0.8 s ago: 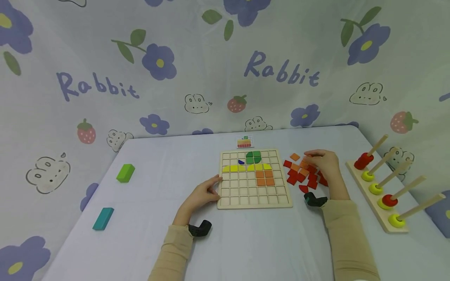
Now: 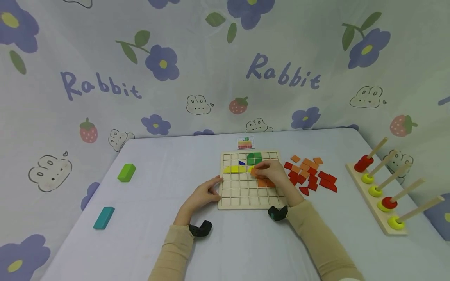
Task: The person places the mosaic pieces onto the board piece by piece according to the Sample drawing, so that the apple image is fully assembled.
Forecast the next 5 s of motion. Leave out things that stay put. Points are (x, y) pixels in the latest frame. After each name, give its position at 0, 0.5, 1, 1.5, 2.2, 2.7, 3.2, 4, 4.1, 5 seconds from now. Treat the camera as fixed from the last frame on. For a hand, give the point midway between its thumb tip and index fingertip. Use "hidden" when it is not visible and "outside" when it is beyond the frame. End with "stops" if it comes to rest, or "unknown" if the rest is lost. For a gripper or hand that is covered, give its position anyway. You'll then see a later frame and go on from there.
orange square tile: (318, 161) (318, 161) (318, 161) (318, 161) (318, 161) (318, 161) (319, 164) (305, 157) (300, 155) (256, 173)
right hand: (251, 171) (250, 173) (249, 175) (259, 163) (309, 152) (321, 158) (320, 164) (304, 156) (297, 154) (253, 173)

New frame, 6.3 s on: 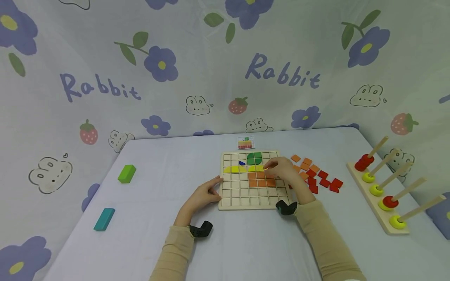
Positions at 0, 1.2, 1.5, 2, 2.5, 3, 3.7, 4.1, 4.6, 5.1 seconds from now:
orange square tile: (315, 168) (313, 166) (313, 167) (311, 160) (277, 159) (254, 169) (244, 175) stops
right hand: (261, 171) (311, 167) (312, 168) (307, 159) (276, 157) (253, 167) (241, 174) (242, 175) (248, 168) (288, 155)

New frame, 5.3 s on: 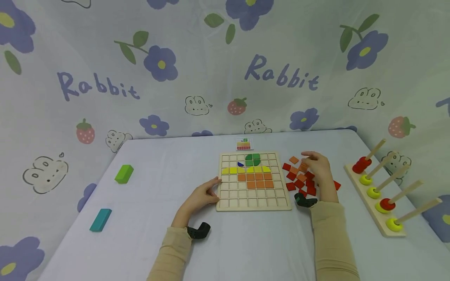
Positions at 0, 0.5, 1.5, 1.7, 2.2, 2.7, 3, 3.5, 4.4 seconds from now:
orange square tile: (306, 163) (307, 163) (257, 164) (247, 173) (241, 184) stops
right hand: (300, 156) (305, 162) (255, 163) (245, 171) (238, 183) (239, 184) (255, 170) (295, 160) (297, 167)

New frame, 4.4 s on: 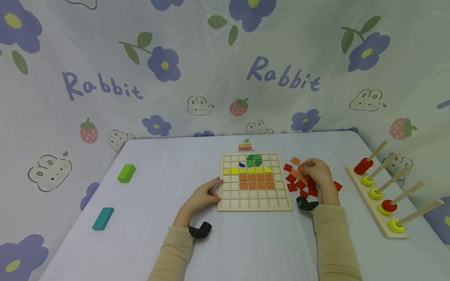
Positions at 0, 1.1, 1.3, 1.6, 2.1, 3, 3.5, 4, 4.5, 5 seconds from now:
orange square tile: (302, 169) (239, 175) (235, 178) stops
orange square tile: (295, 161) (295, 161) (295, 161) (295, 161) (295, 161) (295, 161) (294, 160) (268, 154) (237, 176) (234, 186)
right hand: (299, 167) (236, 172) (231, 176) (231, 178) (239, 168) (293, 161) (293, 162) (268, 153) (236, 175) (231, 186)

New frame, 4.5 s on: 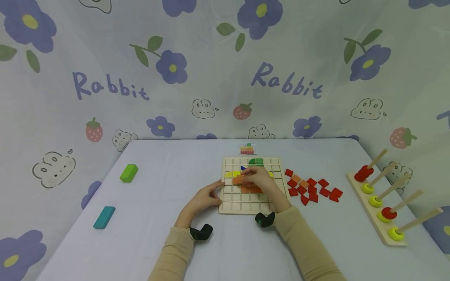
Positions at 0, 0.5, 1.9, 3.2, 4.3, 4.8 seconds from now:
orange square tile: (240, 179) (236, 188) stops
orange square tile: (296, 178) (296, 178) (296, 177) (231, 175) (228, 180) (228, 180)
right hand: (238, 177) (233, 188) (293, 179) (230, 174) (231, 175) (282, 173)

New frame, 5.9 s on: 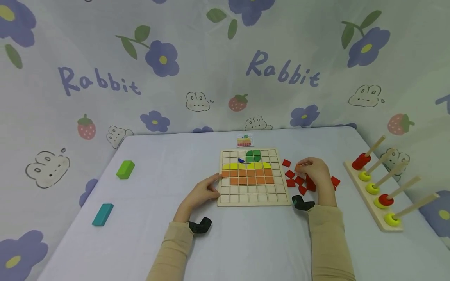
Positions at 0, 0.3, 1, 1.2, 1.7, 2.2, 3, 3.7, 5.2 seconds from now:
orange square tile: (299, 168) (279, 159) (236, 171) (228, 176) (225, 181) stops
red square tile: (286, 163) (286, 163) (286, 163) (286, 163) (286, 163) (286, 163) (285, 164) (264, 159) (224, 190)
right hand: (294, 166) (277, 157) (234, 168) (225, 174) (221, 181) (251, 159) (287, 163) (264, 157) (234, 178)

